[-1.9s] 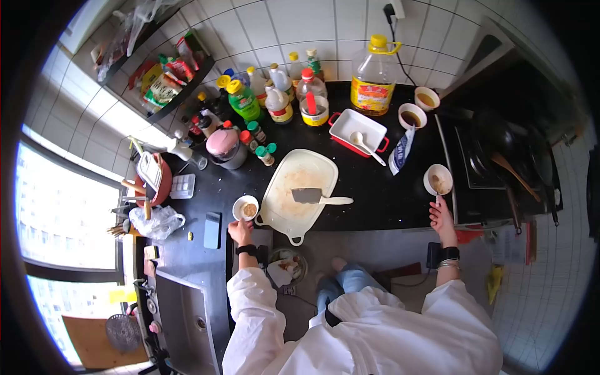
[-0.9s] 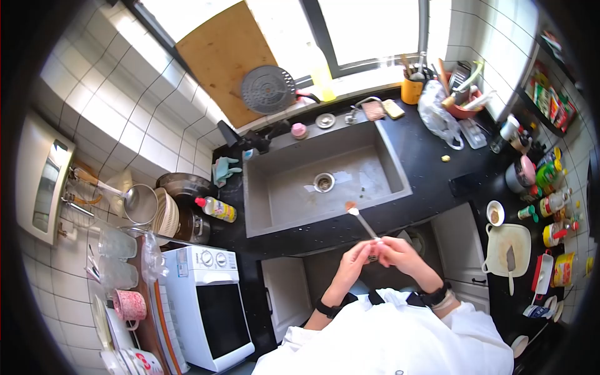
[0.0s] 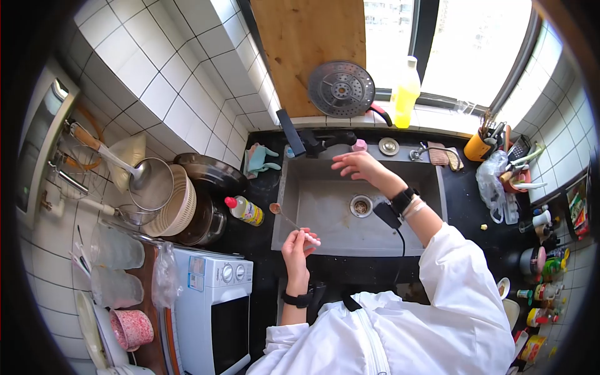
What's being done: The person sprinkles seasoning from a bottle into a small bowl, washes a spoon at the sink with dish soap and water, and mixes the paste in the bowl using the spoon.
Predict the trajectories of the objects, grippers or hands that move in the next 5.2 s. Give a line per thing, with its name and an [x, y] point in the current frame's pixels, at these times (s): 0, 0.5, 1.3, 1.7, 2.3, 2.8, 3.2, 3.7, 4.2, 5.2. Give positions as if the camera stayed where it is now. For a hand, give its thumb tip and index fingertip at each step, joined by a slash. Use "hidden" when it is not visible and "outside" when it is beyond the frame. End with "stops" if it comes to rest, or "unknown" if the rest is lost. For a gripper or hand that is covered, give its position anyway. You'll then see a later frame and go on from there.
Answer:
long metal spoon with pink handle: [294, 225] [298, 202] [308, 195] [308, 198] [310, 198] [308, 197] [303, 202] [301, 210] [297, 212] [316, 205]
left hand: [302, 231]/[309, 232] [302, 211]/[309, 211] [309, 204]/[316, 206] [309, 205]/[316, 208] [309, 204]/[316, 207] [308, 204]/[314, 207] [303, 209]/[310, 211] [301, 216]/[308, 219] [295, 220]/[303, 222] [310, 216]/[302, 213]
right hand: [344, 161]/[335, 160] [319, 148]/[318, 142] [311, 175]/[309, 182] [308, 183]/[309, 186] [306, 181]/[307, 184] [313, 176]/[312, 180] [308, 184]/[308, 184] [306, 185]/[311, 187] [311, 193]/[311, 190] [335, 193]/[334, 199]

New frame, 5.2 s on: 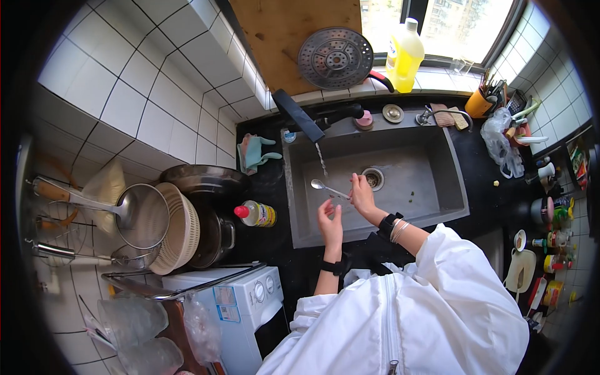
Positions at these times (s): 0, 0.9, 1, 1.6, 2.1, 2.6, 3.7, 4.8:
long metal spoon with pink handle: [335, 191] [372, 189] [376, 189] hidden hidden hidden hidden [356, 188]
dish soap bottle with red cap and yellow label: [256, 215] [337, 221] [359, 216] [413, 193] [397, 182] [401, 187] [405, 191] [243, 217]
left hand: [335, 207]/[325, 204] [323, 215]/[341, 209] [340, 211]/[356, 207] [394, 186]/[410, 184] [382, 180]/[393, 176] [387, 183]/[396, 179] [388, 185]/[403, 181] [296, 220]/[284, 223]
right hand: [354, 175]/[352, 181] [391, 177]/[388, 184] [396, 178]/[393, 185] [404, 193]/[404, 192] [399, 190]/[399, 189] [404, 194]/[404, 191] [402, 189]/[402, 186] [371, 181]/[366, 180]

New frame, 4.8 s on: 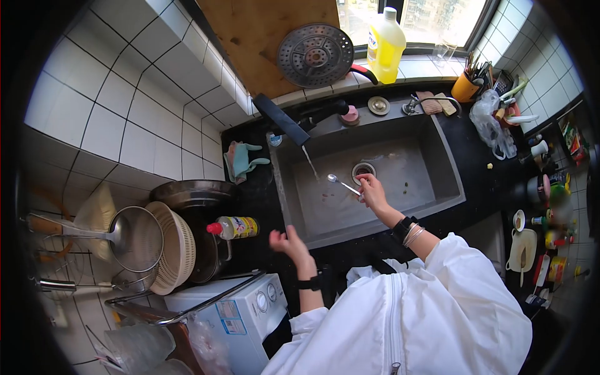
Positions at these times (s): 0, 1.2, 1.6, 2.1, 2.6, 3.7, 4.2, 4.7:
long metal spoon with pink handle: [348, 187] [334, 195] [334, 192] [332, 187] [328, 187] [328, 184] [332, 188] [327, 187]
left hand: [291, 225]/[279, 229] [338, 202]/[343, 204] [338, 202]/[345, 205] [337, 201]/[345, 204] [333, 201]/[340, 202] stops
right hand: [362, 178]/[357, 178] [327, 171]/[321, 178] [329, 180]/[323, 185] [329, 182]/[327, 193] [328, 185]/[318, 189] [331, 186]/[320, 189] [330, 179]/[324, 187] [324, 166]/[316, 178]

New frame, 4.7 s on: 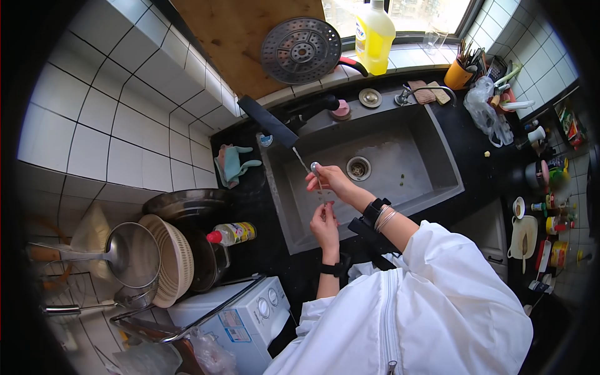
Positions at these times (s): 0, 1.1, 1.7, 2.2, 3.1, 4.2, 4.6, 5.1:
long metal spoon with pink handle: [321, 187] [308, 175] [306, 173] [331, 160] [322, 174] [324, 180] [315, 176] [320, 179]
left hand: [328, 204]/[333, 204] [312, 185]/[318, 188] [303, 178]/[309, 181] [304, 159]/[305, 158] [305, 162]/[306, 157] [300, 164]/[305, 159] [297, 163]/[300, 156] [295, 162]/[302, 160]
right hand: [316, 167]/[309, 179] [296, 161]/[294, 170] [300, 169]/[294, 179] [328, 159]/[318, 168] [325, 178]/[323, 176] [301, 163]/[304, 173] [298, 158]/[301, 170] [296, 165]/[305, 178]

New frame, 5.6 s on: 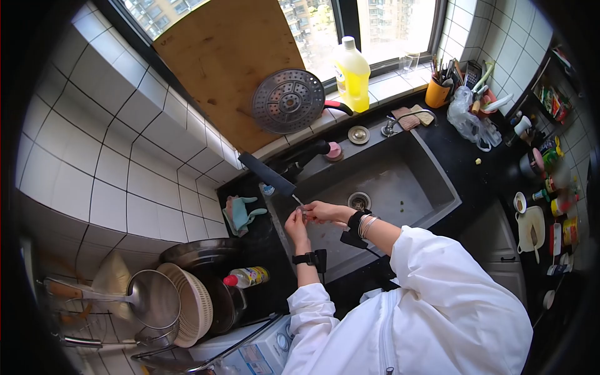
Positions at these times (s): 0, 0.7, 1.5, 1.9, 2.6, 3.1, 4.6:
long metal spoon with pink handle: [322, 218] [306, 208] [309, 207] [310, 210] [310, 208] [303, 203] [305, 212]
left hand: [297, 209]/[303, 207] [293, 207]/[295, 205] [302, 209]/[303, 210] [301, 210]/[301, 212] [302, 209]/[301, 209] [290, 216]/[290, 214] [309, 215]/[313, 216]
right hand: [302, 211]/[305, 220] [302, 210]/[300, 215] [308, 208]/[312, 216] [309, 211]/[309, 217] [309, 210]/[309, 216] [318, 190]/[323, 182] [304, 211]/[295, 213]

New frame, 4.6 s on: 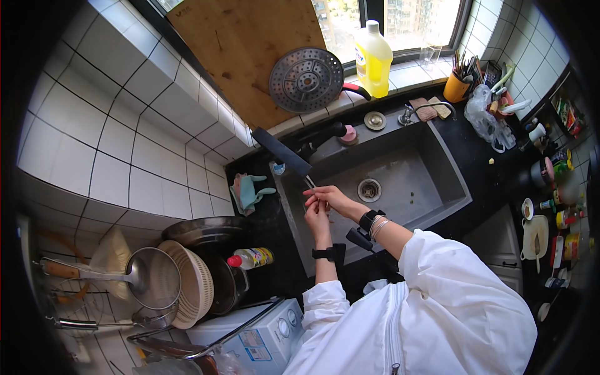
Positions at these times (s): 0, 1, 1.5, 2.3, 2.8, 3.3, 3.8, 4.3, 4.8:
long metal spoon with pink handle: [317, 195] [311, 184] [308, 178] [312, 176] [313, 177] [326, 176] [325, 178] [313, 169] [306, 176]
left hand: [321, 198]/[324, 199] [316, 200]/[317, 197] [311, 184]/[317, 176] [308, 191]/[315, 182] [313, 192]/[314, 186] [313, 188]/[315, 187] [304, 190]/[310, 186] [315, 190]/[319, 189] [303, 186]/[311, 178]
right hand: [316, 194]/[306, 195] [306, 178]/[307, 192] [311, 181]/[304, 188] [309, 191]/[307, 190] [309, 187]/[308, 189] [316, 184]/[323, 189] [320, 183]/[315, 188] [309, 174]/[301, 175] [306, 181]/[295, 187]

